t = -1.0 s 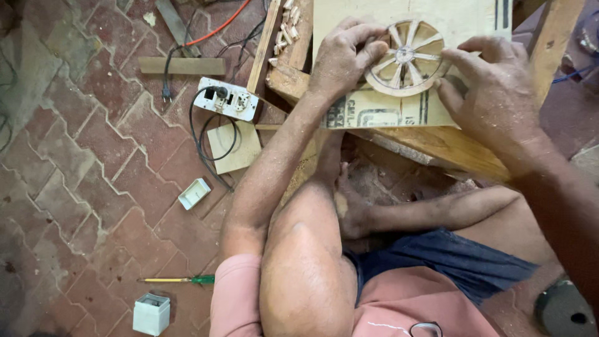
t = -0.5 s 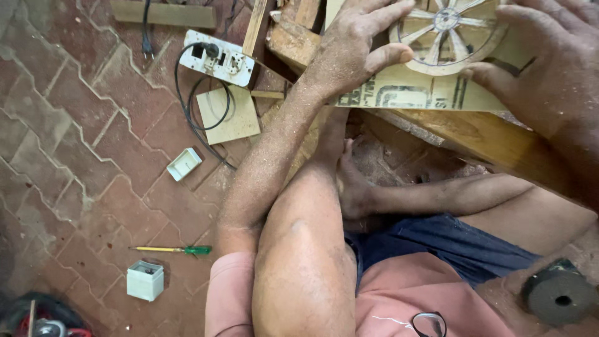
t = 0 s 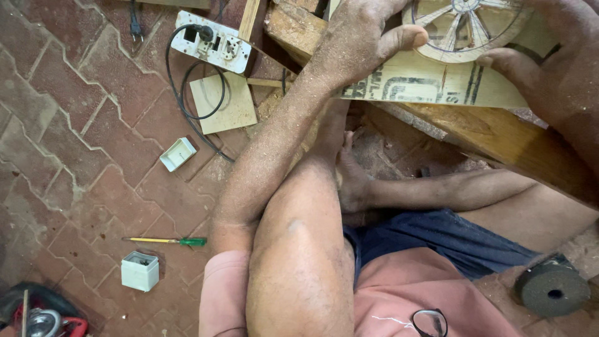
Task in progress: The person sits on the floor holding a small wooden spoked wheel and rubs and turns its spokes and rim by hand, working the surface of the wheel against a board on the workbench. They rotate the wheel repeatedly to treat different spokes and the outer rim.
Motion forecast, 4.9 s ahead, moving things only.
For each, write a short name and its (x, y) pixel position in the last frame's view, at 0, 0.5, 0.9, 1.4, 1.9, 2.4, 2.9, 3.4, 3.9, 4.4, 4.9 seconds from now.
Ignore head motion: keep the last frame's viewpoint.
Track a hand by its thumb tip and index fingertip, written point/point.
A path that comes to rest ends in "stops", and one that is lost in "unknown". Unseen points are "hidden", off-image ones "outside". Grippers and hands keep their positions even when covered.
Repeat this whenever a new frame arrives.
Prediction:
small wooden spoked wheel: (464, 13) (465, 12) (466, 9) (466, 5) outside outside outside outside outside outside outside
left hand: (426, 42)/(414, 0) (424, 35)/outside (426, 30)/(413, 2) (423, 25)/outside (426, 21)/outside (427, 17)/outside (429, 23)/outside (427, 23)/outside (427, 15)/outside (428, 13)/outside (425, 12)/outside
right hand: (478, 57)/(499, 9) (479, 58)/(497, 9) (478, 52)/(498, 8) (477, 44)/(499, 3) (480, 40)/(503, 0) (480, 35)/outside (488, 42)/outside (483, 41)/outside (488, 39)/outside (492, 35)/outside (492, 39)/outside

